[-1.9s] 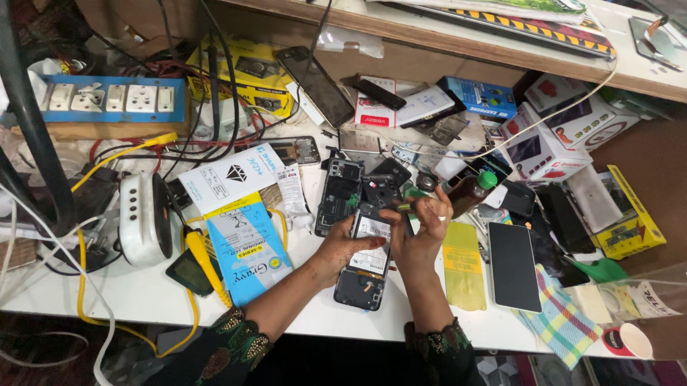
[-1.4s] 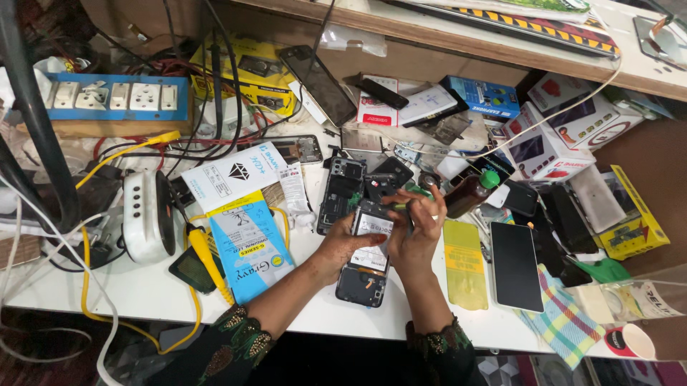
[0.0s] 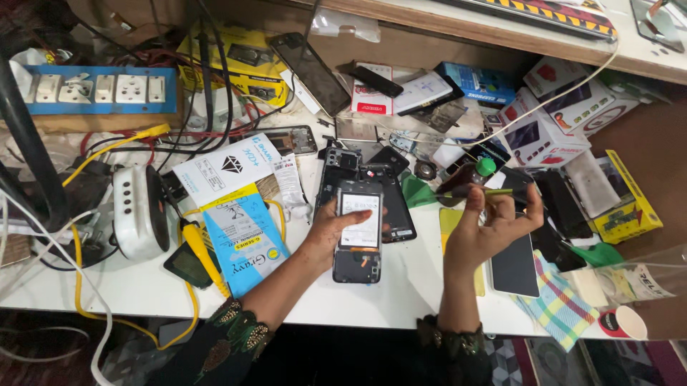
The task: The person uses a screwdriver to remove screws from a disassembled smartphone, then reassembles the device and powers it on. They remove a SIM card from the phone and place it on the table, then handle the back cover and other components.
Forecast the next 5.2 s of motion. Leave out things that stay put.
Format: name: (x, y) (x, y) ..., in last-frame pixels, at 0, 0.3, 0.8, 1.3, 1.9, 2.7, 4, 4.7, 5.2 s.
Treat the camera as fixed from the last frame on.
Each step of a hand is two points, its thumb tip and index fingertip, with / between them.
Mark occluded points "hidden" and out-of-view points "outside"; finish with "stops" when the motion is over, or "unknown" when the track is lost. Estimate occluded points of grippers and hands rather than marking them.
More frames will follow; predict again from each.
opened smartphone with exposed white battery: (359, 232) (355, 230) (358, 233) (358, 234) (360, 236) (367, 247) stops
green and black precision screwdriver: (483, 193) (453, 204) (440, 205) (439, 204) (446, 205) (465, 197) (466, 202) (468, 204) (468, 211)
left hand: (368, 215)/(374, 200) (365, 213)/(369, 198) (368, 216)/(372, 202) (368, 216)/(372, 202) (371, 218)/(375, 205) (383, 234)/(390, 219) stops
right hand: (475, 189)/(528, 188) (445, 210)/(477, 193) (426, 211)/(453, 192) (425, 212)/(454, 192) (434, 208)/(469, 191) (462, 194)/(505, 185) (456, 204)/(504, 197) (454, 206)/(502, 204) (456, 213)/(506, 208)

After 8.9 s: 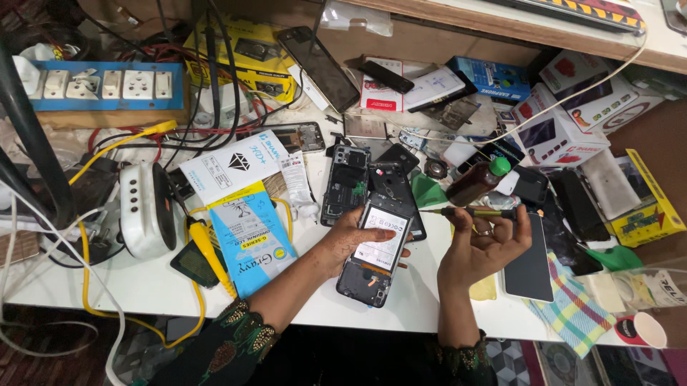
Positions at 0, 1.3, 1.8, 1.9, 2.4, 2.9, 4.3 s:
green and black precision screwdriver: (477, 212) (471, 213) (479, 215) (480, 215) (475, 214) (473, 214) (444, 201)
right hand: (461, 211)/(519, 210) (452, 212)/(513, 211) (464, 213)/(522, 213) (463, 212)/(520, 212) (460, 211)/(518, 211) (457, 210)/(516, 210) (439, 208)/(461, 192)

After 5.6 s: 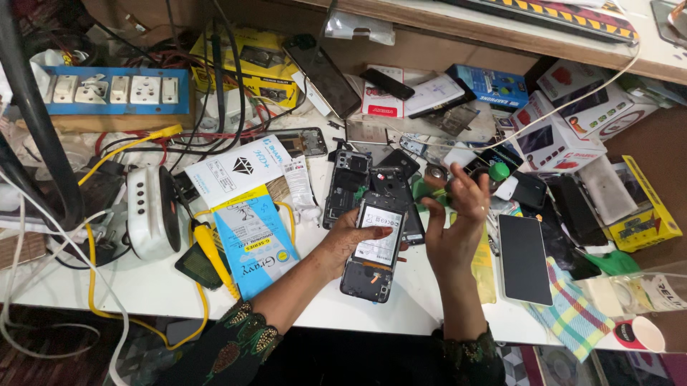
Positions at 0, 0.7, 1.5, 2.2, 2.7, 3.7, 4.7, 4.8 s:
opened smartphone with exposed white battery: (374, 248) (374, 244) (374, 243) (373, 244) (373, 243) (374, 243) (368, 235) (367, 234)
green and black precision screwdriver: (438, 194) (444, 194) (441, 190) (439, 194) (436, 193) (439, 193) (464, 215) (462, 214)
left hand: (389, 231)/(394, 218) (388, 230)/(394, 215) (388, 228)/(394, 212) (388, 228)/(392, 212) (387, 228)/(392, 210) (388, 228)/(394, 208) (379, 218)/(381, 202) (380, 217)/(381, 203)
right hand: (429, 196)/(454, 189) (420, 192)/(457, 185) (428, 199)/(462, 187) (427, 197)/(455, 193) (423, 196)/(455, 195) (415, 194)/(456, 196) (455, 217)/(495, 202) (453, 216)/(490, 200)

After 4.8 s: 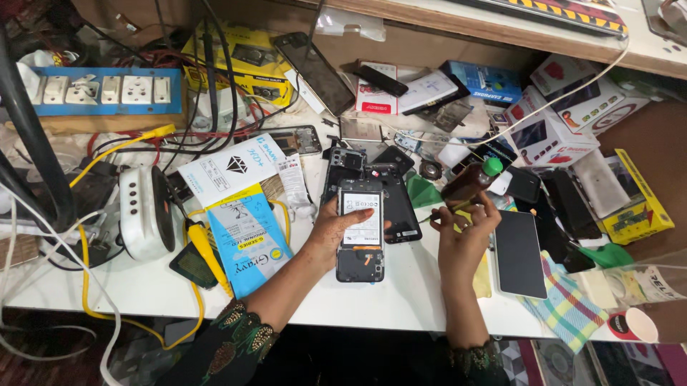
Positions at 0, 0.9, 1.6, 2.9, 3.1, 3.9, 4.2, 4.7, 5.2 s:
opened smartphone with exposed white battery: (360, 231) (360, 232) (363, 232) (370, 246) stops
left hand: (372, 213)/(372, 200) (373, 214)/(373, 199) (375, 216)/(378, 202) (388, 233)/(390, 219) stops
right hand: (443, 211)/(479, 194) (433, 211)/(466, 194) (435, 209)/(472, 192) (455, 203)/(495, 193) (454, 203)/(495, 193) (452, 205)/(497, 195) (449, 209)/(497, 199) (449, 209)/(499, 199) (451, 203)/(493, 194)

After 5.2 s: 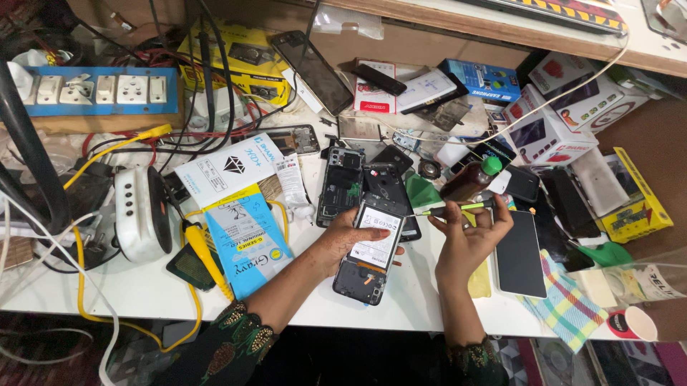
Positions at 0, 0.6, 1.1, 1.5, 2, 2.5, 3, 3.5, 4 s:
opened smartphone with exposed white battery: (369, 248) (369, 248) (360, 231) (360, 232) (361, 233) (361, 234) (364, 241) (368, 249) (369, 250)
green and black precision screwdriver: (462, 208) (465, 208) (446, 210) (441, 210) (441, 210) (441, 210) (463, 209) stops
left hand: (386, 235)/(391, 222) (386, 233)/(390, 221) (371, 213)/(371, 199) (371, 213)/(371, 199) (373, 214)/(371, 200) (373, 216)/(371, 200) (380, 224)/(378, 210) (387, 237)/(387, 222) (388, 236)/(388, 222)
right hand: (451, 205)/(494, 195) (456, 205)/(496, 196) (436, 209)/(475, 196) (429, 211)/(465, 193) (428, 211)/(466, 193) (429, 210)/(465, 193) (455, 207)/(495, 200) (455, 206)/(501, 198) (454, 206)/(495, 198)

